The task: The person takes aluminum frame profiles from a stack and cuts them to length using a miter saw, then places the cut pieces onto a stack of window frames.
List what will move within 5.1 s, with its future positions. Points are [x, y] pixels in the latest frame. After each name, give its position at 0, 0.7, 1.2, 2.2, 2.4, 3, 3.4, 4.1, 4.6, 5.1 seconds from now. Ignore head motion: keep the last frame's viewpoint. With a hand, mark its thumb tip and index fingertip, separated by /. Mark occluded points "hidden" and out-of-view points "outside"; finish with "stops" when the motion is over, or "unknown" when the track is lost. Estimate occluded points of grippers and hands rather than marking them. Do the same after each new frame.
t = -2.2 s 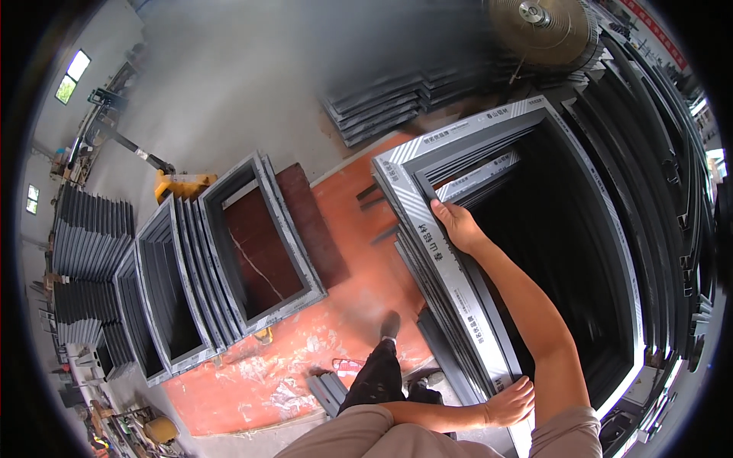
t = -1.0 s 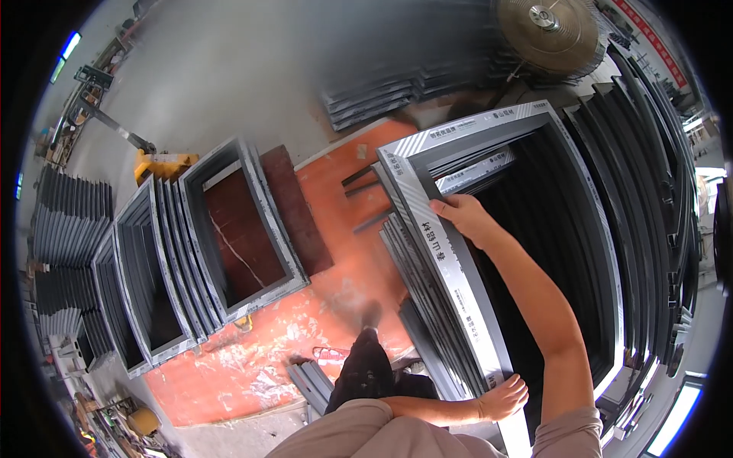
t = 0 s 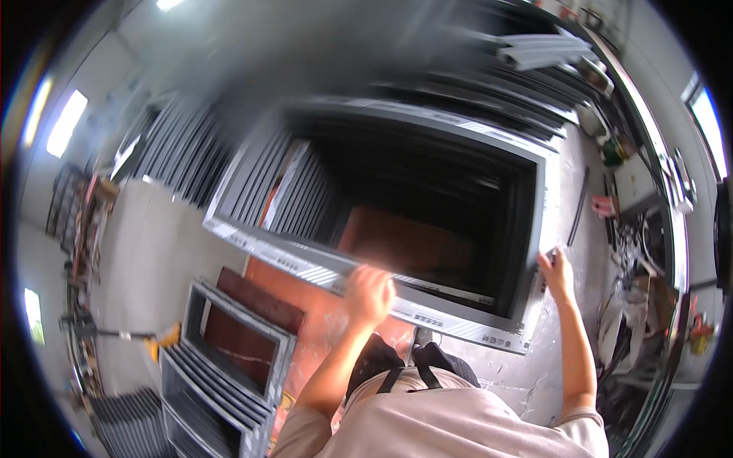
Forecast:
gray aluminum window frame: [395, 212] [395, 222] [380, 230] [353, 229] [345, 244] [271, 290] [252, 328] [235, 335] [242, 338] [244, 339]
left hand: [391, 282]/[390, 280] [388, 279]/[387, 275] [388, 330]/[384, 330] [304, 343]/[309, 348] [288, 350]/[298, 355] [235, 401]/[244, 398] [228, 420]/[237, 419] [207, 394]/[215, 395] [221, 392]/[228, 398] [255, 400]/[260, 404]
right hand: [538, 258]/[556, 247] [529, 254]/[549, 253] [513, 290]/[530, 301] [471, 217]/[483, 183] [465, 222]/[477, 188] [321, 292]/[329, 250] [260, 306]/[262, 278] [221, 302]/[223, 286] [248, 318]/[249, 303] [262, 335]/[259, 319]

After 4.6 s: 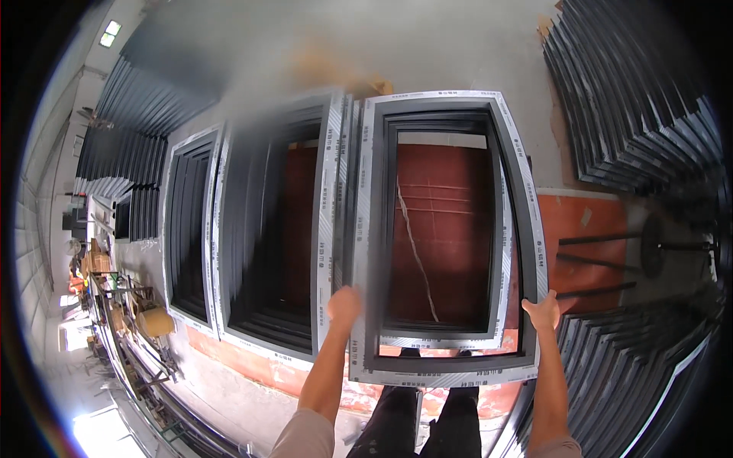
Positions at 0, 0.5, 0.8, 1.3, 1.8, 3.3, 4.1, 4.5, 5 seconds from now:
gray aluminum window frame: [444, 235] [441, 229] [448, 211] stops
gray aluminum profile strip: hidden hidden hidden hidden hidden hidden [675, 401] [673, 370] [674, 365]
left hand: [355, 286]/[350, 295] [397, 368]/[387, 364] [409, 374]/[399, 371] [502, 388]/[493, 378] [595, 409]/[594, 395] [648, 314]/[633, 323] [678, 348]/[676, 331] [670, 340]/[662, 328] [675, 354]/[666, 334]
right hand: [525, 302]/[547, 296] [494, 316]/[516, 302] [462, 390]/[468, 391] [479, 435]/[478, 432] outside unknown

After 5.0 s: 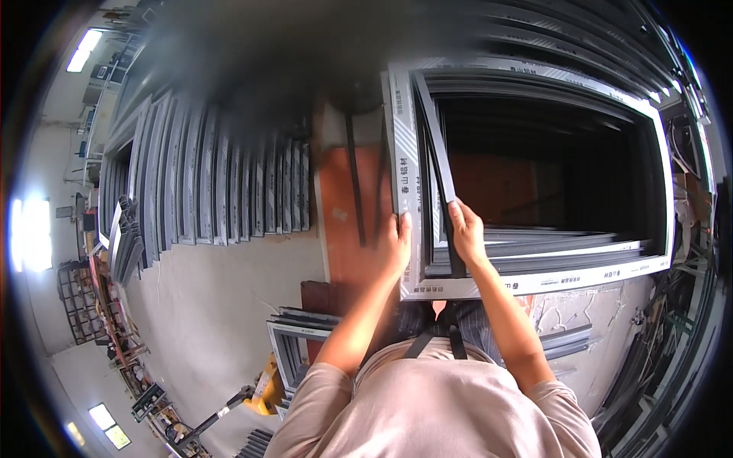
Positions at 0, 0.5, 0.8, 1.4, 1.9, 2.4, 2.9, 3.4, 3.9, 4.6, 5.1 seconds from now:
gray aluminum profile strip: [441, 172] [442, 182] [446, 183] [439, 185] [436, 179] [439, 166] [482, 122] outside outside outside outside
left hand: [410, 215]/[396, 215] [407, 216]/[408, 223] [403, 217]/[403, 223] [405, 219]/[407, 224] [405, 221]/[404, 226] [418, 216]/[397, 211] [423, 217]/[398, 214] [427, 212]/[404, 213] [427, 216]/[401, 214] [409, 221]/[386, 216] [401, 216]/[377, 214]
right hand: [451, 205]/[449, 198] [448, 205]/[446, 201] [454, 204]/[453, 199] [442, 206]/[442, 201] [435, 207]/[440, 202] [446, 230]/[461, 219] [542, 212]/[555, 184] outside outside unknown

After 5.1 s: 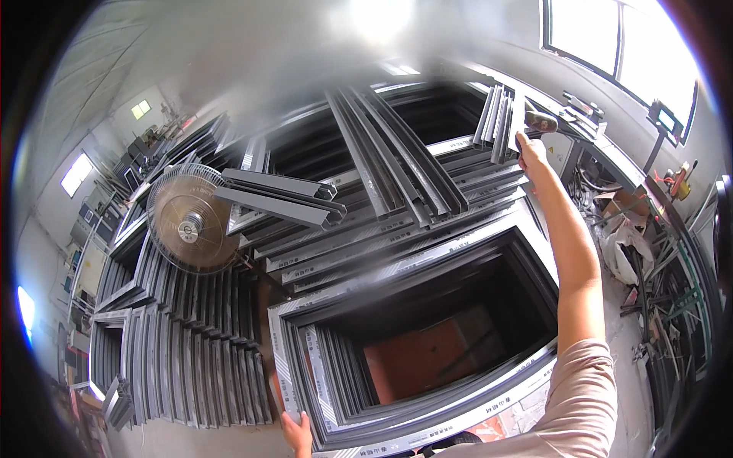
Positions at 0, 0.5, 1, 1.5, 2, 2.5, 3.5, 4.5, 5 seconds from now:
gray aluminum profile strip: [517, 120] [541, 247] [318, 382] [308, 383] [301, 396] [302, 399] [302, 401] [295, 395] [296, 401]
left hand: [303, 415]/[287, 415] [308, 412]/[294, 414] [308, 412]/[303, 410] [305, 412]/[306, 413] [300, 413]/[303, 412] [295, 413]/[300, 415] [297, 413]/[302, 417] outside outside
right hand: [512, 131]/[515, 152] [539, 287]/[527, 281] [340, 417]/[348, 413] [327, 412]/[335, 411] [312, 413]/[323, 418] [306, 414]/[319, 419] [309, 414]/[319, 419] [318, 409]/[324, 414] [316, 410]/[323, 415]

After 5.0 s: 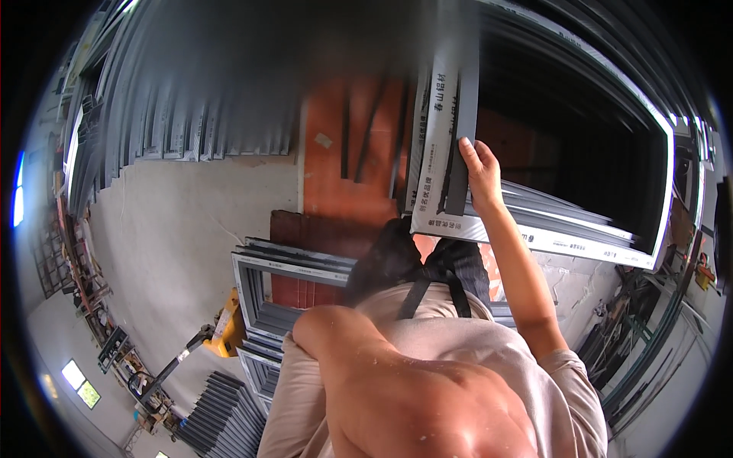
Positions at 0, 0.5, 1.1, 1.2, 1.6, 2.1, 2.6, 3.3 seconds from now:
gray aluminum profile strip: [466, 114] [461, 118] [499, 117] [500, 132] [556, 296] [574, 355] [627, 334] [681, 286]
left hand: outside [404, 206]/[416, 209] [477, 195]/[494, 164] [510, 219]/[534, 189] [543, 295]/[563, 284] [573, 354]/[581, 350] [625, 331]/[631, 325] [679, 277]/[684, 274]
right hand: [463, 141]/[459, 151] [456, 145]/[453, 149] [500, 200]/[508, 196] [516, 229]/[528, 221] [561, 333]/[574, 331] [562, 373]/[574, 372] [618, 350]/[627, 350] [677, 296]/[679, 299]

